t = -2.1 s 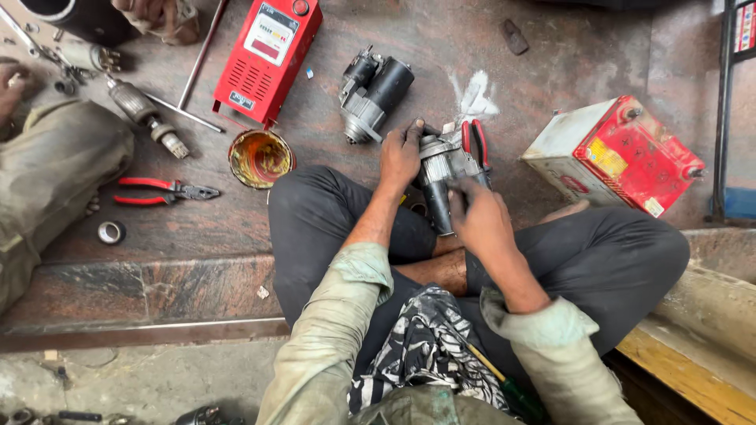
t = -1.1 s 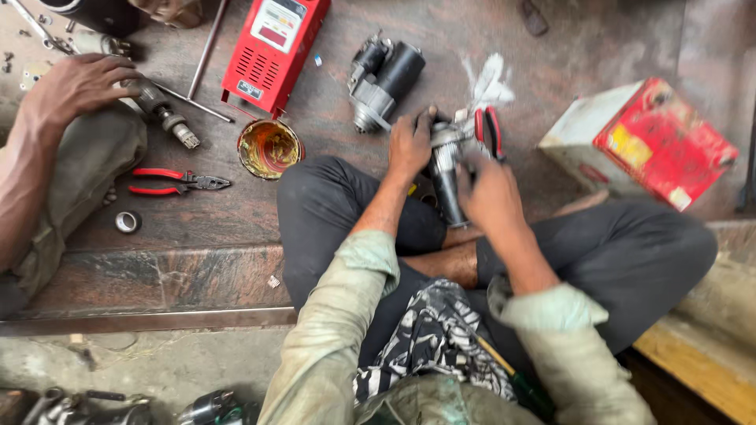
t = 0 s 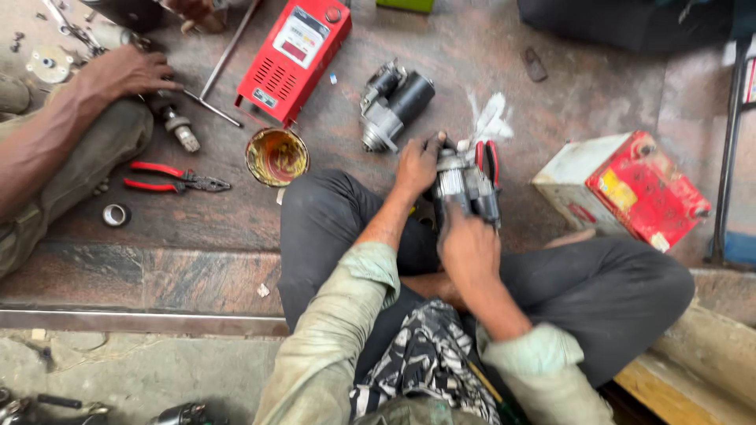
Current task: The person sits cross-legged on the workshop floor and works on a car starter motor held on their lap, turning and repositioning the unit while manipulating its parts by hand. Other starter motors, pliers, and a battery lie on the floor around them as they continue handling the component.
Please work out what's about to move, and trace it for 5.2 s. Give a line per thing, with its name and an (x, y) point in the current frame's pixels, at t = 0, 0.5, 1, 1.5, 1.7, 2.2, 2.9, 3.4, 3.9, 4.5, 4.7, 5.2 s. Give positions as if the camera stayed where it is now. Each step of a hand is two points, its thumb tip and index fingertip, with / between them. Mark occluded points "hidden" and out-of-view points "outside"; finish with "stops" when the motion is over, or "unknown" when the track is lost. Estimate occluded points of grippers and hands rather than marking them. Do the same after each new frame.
flat metal scraper blade: hidden (451, 203) (457, 201) (464, 200) (464, 199) (463, 196) (462, 193) (459, 183) (468, 202) hidden hidden hidden
right hand: (449, 212)/(450, 197) (454, 217)/(452, 202) (462, 208)/(459, 195) (465, 205)/(464, 192) (464, 202)/(463, 191) (462, 196)/(464, 186) (462, 213)/(465, 190) (458, 197)/(460, 185) (467, 209)/(470, 196) (466, 200)/(469, 193) (465, 201)/(468, 196) (463, 198)/(464, 190)

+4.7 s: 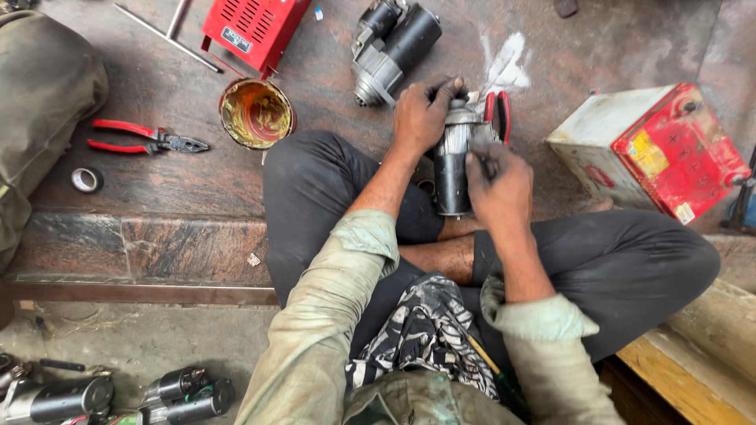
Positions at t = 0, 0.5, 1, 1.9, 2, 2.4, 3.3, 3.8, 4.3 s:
black and silver starter motor: (458, 153) (458, 153) (458, 151) (458, 150) (456, 149) (460, 150) (475, 130) (485, 142) (484, 141)
left hand: (457, 82)/(457, 88) (456, 82)/(455, 87) (456, 80)/(455, 88) (457, 80)/(456, 84) (457, 80)/(456, 85) (461, 81)/(460, 87) (471, 67)/(474, 96) (481, 63)/(486, 94) (482, 69)/(479, 87)

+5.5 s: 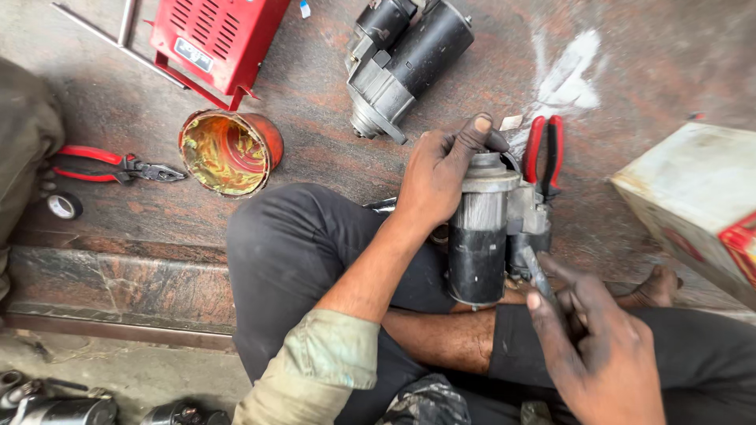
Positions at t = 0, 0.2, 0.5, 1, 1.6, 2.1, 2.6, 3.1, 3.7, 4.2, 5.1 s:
black and silver starter motor: (493, 224) (491, 228) (488, 213) (495, 158) (510, 153) (506, 157) (518, 148) (510, 149) (524, 161) (532, 155) (530, 146)
flat metal scraper blade: (537, 276) (526, 284) (542, 230) (562, 140) (605, 178) (586, 192) (606, 183) (582, 152) (632, 189) hidden hidden
left hand: (486, 119)/(496, 149) (487, 126)/(493, 149) (476, 107)/(475, 124) (505, 181)/(446, 159) (511, 176)/(505, 170) (509, 170)/(433, 130) (522, 178)/(435, 112) (517, 170)/(441, 102) (507, 161)/(491, 152) (516, 147)/(493, 139) (535, 159)/(537, 168)
right hand: (538, 301)/(551, 258) (529, 304)/(537, 263) (533, 245)/(541, 245) (558, 154)/(557, 155) (576, 189)/(586, 182) (569, 194)/(586, 191) (590, 195)/(605, 173) (584, 157)/(591, 150) (611, 201)/(611, 196) (612, 203)/(613, 196) (598, 189)/(602, 166)

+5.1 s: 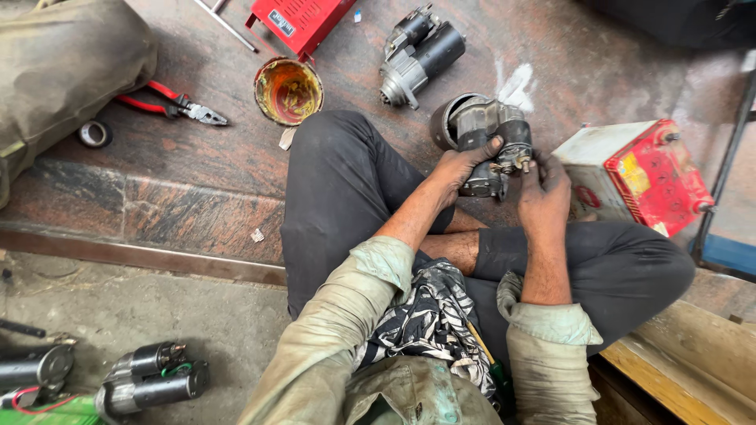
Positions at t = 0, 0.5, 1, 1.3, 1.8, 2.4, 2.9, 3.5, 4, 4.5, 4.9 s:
black and silver starter motor: (489, 142) (493, 143) (498, 133) (498, 129) (493, 121) (497, 122) (499, 129) stops
flat metal scraper blade: hidden hidden hidden hidden (579, 134) (528, 153) (514, 169) (509, 165) (518, 163) (509, 167) (506, 168)
left hand: (495, 143)/(491, 163) (494, 148)/(498, 159) (500, 184)/(486, 168) (489, 144)/(495, 86) (489, 138)/(458, 101) (499, 127)/(482, 88) (504, 153)/(493, 102) (505, 131)/(496, 104) (508, 129)/(497, 106) (505, 125)/(499, 105) (501, 124)/(496, 104)
right hand: (533, 163)/(534, 151) (537, 140)/(543, 126) (519, 109)/(524, 95) (584, 106)/(583, 91) (554, 141)/(544, 136) (506, 154)/(513, 151) (499, 167)/(502, 165) (503, 170)/(513, 161) (513, 164)/(511, 161) (502, 164)/(503, 161) (499, 166)/(498, 161)

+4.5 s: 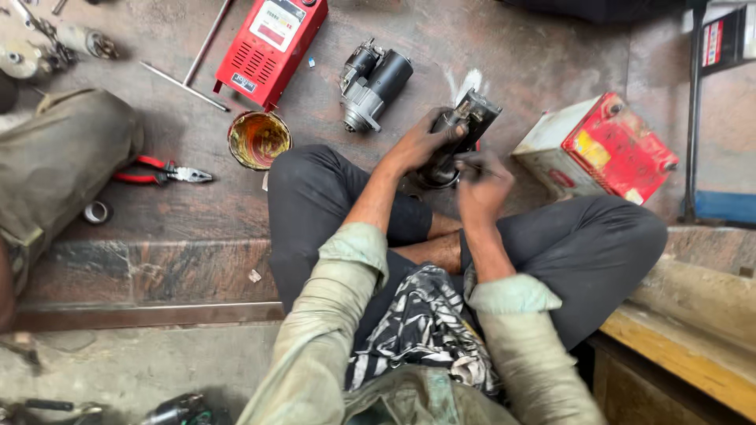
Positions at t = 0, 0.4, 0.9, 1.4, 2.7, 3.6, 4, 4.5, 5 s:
flat metal scraper blade: (475, 166) (473, 168) (472, 167) (478, 169) (478, 169) (490, 158) (490, 156) (494, 156) (485, 157)

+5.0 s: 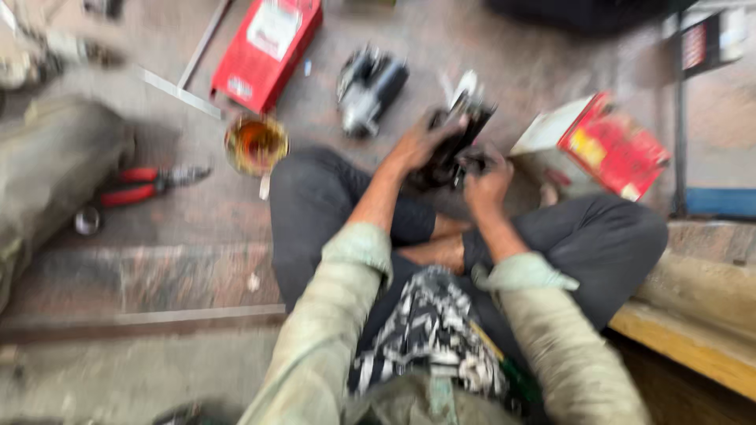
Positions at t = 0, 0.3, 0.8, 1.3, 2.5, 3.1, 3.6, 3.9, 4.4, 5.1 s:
black and silver starter motor: (454, 142) (455, 140) (460, 138) (452, 136) (461, 162) stops
flat metal scraper blade: (482, 159) (478, 165) (487, 162) (506, 148) (488, 152) (486, 165) (487, 177) (494, 166) (499, 163) (493, 166)
left hand: (459, 124)/(446, 116) (459, 127)/(440, 113) (472, 147)/(443, 110) (454, 118)/(429, 116) (472, 126)/(446, 134) (476, 127)/(448, 133) (477, 130)/(449, 136) (477, 127)/(448, 134) (477, 127)/(448, 133) (468, 124)/(445, 124)
right hand: (468, 164)/(467, 155) (473, 163)/(468, 156) (470, 165)/(472, 156) (476, 151)/(487, 146) (463, 174)/(480, 170) (470, 176)/(484, 173) (470, 181)/(483, 175) (471, 177)/(484, 169) (474, 178)/(488, 178) (466, 175)/(478, 169)

